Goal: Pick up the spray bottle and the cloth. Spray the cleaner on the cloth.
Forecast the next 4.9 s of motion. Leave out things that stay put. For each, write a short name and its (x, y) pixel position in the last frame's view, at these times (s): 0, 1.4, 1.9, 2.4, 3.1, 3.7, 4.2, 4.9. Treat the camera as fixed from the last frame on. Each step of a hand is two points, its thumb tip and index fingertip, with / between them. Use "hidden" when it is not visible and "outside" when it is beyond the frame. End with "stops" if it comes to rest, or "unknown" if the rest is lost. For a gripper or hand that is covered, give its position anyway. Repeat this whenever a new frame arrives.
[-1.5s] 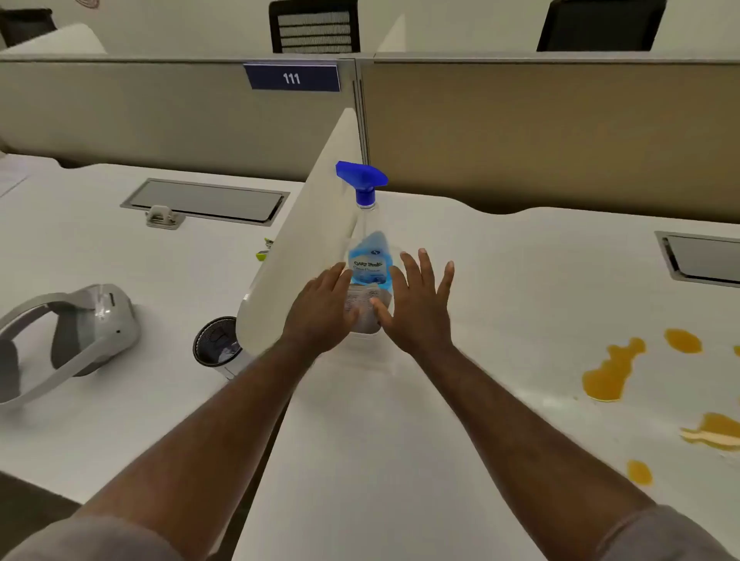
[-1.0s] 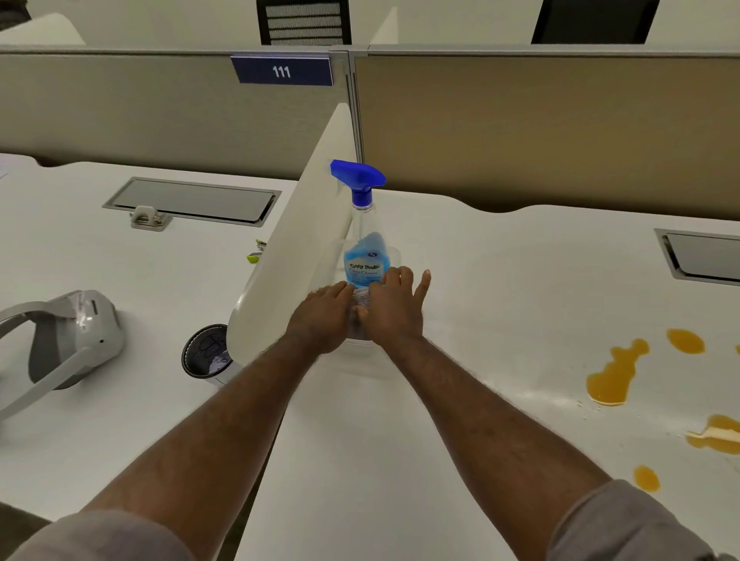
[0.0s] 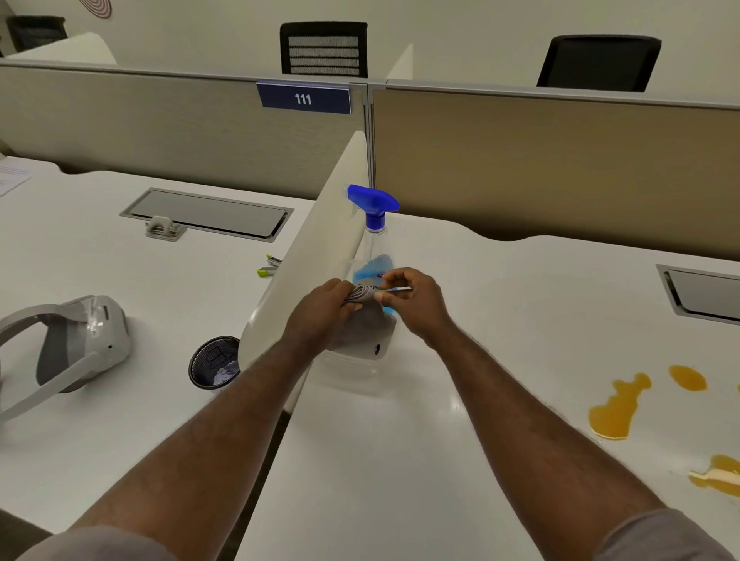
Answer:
spray bottle of blue cleaner: (373, 257) (498, 139) outside outside outside outside outside (521, 329)
grey cloth: (363, 324) (414, 238) (652, 210) outside (682, 211) (672, 222) (641, 224) (408, 309)
left hand: (357, 297)/(351, 299) (390, 159)/(395, 159) outside/(634, 52) outside/(718, 58) outside/(670, 50) outside/(644, 59) outside/(619, 63) (309, 130)/(386, 204)
right hand: (379, 290)/(386, 278) (512, 56)/(538, 44) outside outside outside/(676, 227) outside/(648, 246) (719, 223)/(644, 263) (496, 262)/(496, 253)

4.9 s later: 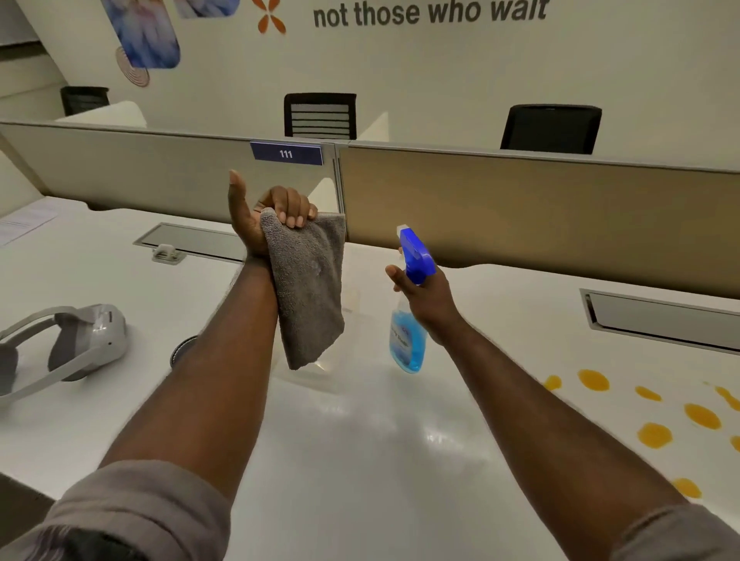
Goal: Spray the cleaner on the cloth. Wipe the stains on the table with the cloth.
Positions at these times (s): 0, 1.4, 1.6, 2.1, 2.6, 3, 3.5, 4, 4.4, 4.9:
spray bottle of blue cleaner: (408, 315) (374, 300) (374, 298) stops
grey cloth: (306, 286) (283, 308) (287, 309) (358, 336) (505, 387) (634, 443) (551, 465) (557, 471) (561, 508) (580, 525)
left hand: (250, 174)/(292, 218) (249, 211)/(275, 253) (251, 209)/(277, 252) (325, 214)/(350, 269) (442, 263)/(499, 290) (501, 480)/(472, 403) (478, 513)/(449, 440) (465, 515)/(439, 440) (456, 525)/(435, 446) (456, 528)/(434, 447)
right hand: (389, 265)/(399, 262) (348, 267)/(360, 263) (351, 278)/(375, 255) (416, 299)/(374, 316) (562, 362)/(513, 357) (627, 425)/(620, 430) (516, 461)/(526, 451) (523, 483)/(535, 446) (529, 523)/(536, 477) (546, 529)/(561, 490)

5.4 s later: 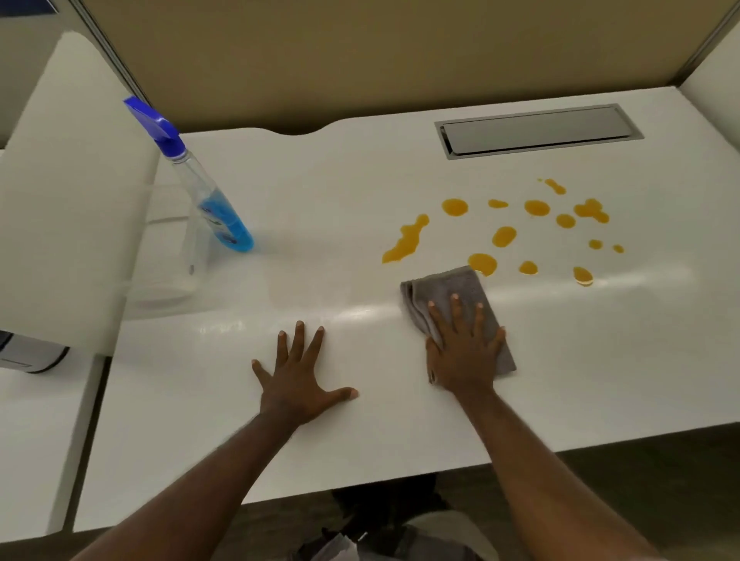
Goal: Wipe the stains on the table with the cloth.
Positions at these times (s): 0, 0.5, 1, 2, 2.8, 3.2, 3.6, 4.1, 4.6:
grey cloth: (456, 320) (441, 324) (445, 323) (526, 306) (603, 310) (632, 290) (640, 295) (642, 270) (633, 251)
left hand: (354, 390)/(315, 324) (355, 390)/(316, 326) (355, 389)/(316, 325) (462, 390)/(414, 331) (530, 364)/(487, 310) (534, 358)/(493, 305) (537, 358)/(494, 303) (543, 355)/(492, 302) (549, 340)/(502, 294)
right hand: (428, 339)/(432, 303) (414, 341)/(418, 303) (416, 343)/(423, 305) (496, 325)/(498, 286) (574, 329)/(580, 293) (606, 309)/(608, 276) (622, 319)/(617, 283) (622, 284)/(619, 255) (611, 269)/(607, 242)

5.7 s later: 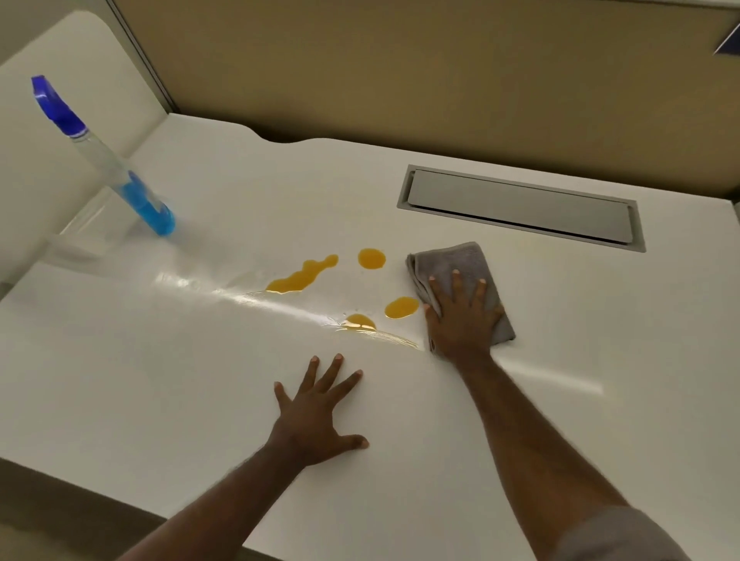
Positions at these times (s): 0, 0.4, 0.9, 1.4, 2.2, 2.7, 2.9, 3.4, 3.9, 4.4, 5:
grey cloth: (459, 294) (476, 298) (451, 317) (381, 327) (367, 332) (376, 316) (359, 290) (403, 248) (395, 272) (301, 249) (319, 266)
left hand: (368, 442)/(358, 367) (369, 441)/(358, 368) (368, 441)/(357, 367) (278, 425)/(270, 352) (228, 382)/(224, 319) (237, 355)/(227, 300) (248, 334)/(232, 285) (244, 328)/(223, 276) (255, 330)/(238, 279) (232, 339)/(208, 287) (224, 365)/(209, 309)
right hand: (433, 314)/(441, 284) (431, 309)/(445, 279) (415, 326)/(431, 294) (338, 342)/(352, 308) (336, 339)/(354, 307) (347, 327)/(365, 297) (327, 299)/(346, 266) (373, 250)/(388, 226) (372, 287)/(381, 258) (275, 271)/(278, 242) (280, 280)/(292, 249)

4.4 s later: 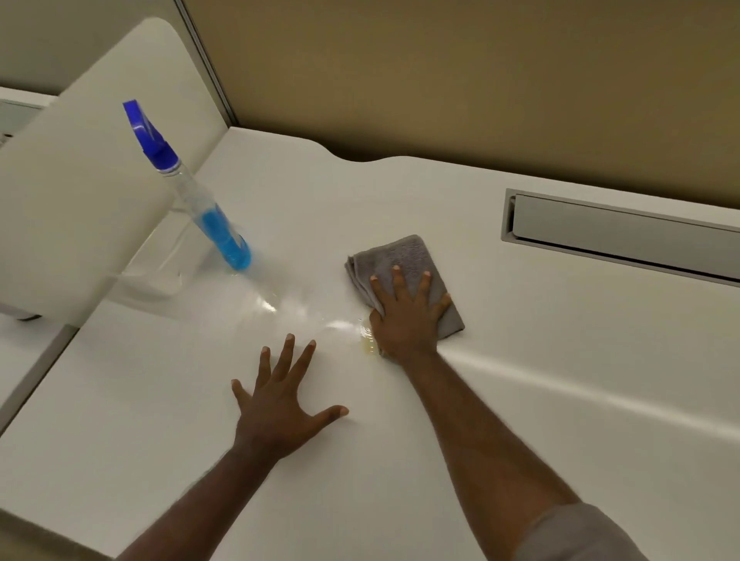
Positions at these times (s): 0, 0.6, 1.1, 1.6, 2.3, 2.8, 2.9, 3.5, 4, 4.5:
grey cloth: (402, 291) (426, 312) (417, 347) (289, 350) (436, 422) (612, 486) (658, 496) (733, 375) (682, 308) (506, 339)
left hand: (345, 408)/(307, 340) (332, 436)/(306, 364) (274, 471)/(244, 396) (269, 471)/(241, 399) (313, 476)/(293, 392) (426, 518)/(409, 421) (445, 520)/(426, 423) (459, 490)/(444, 404) stops
right hand: (374, 317)/(375, 282) (380, 328)/(392, 291) (387, 368)/(395, 327) (259, 388)/(257, 346) (406, 455)/(407, 404) (570, 504)/(584, 456) (603, 502)/(624, 457) (677, 368)/(707, 342) (630, 308)/(647, 281) (486, 370)/(476, 333)

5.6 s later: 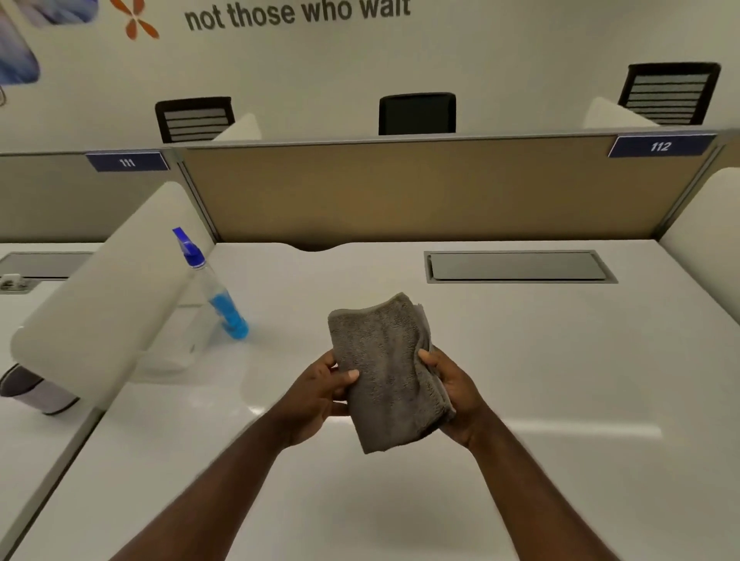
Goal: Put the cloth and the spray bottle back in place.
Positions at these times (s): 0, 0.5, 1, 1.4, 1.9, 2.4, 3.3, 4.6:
grey cloth: (386, 372) (355, 369) (357, 347) (326, 346) (245, 358) (156, 325) (152, 321) (147, 327)
left hand: (357, 372)/(361, 352) (298, 349)/(313, 340) (351, 386)/(343, 320) (326, 364)/(318, 339) (227, 403)/(202, 376) (150, 397)/(124, 351) (154, 392)/(128, 344) (153, 409)/(121, 362)
right hand: (415, 354)/(397, 346) (393, 338)/(379, 332) (372, 346)/(369, 301) (329, 338)/(343, 296) (246, 354)/(256, 338) (155, 322)/(172, 301) (147, 316)/(157, 302) (193, 291)/(231, 271)

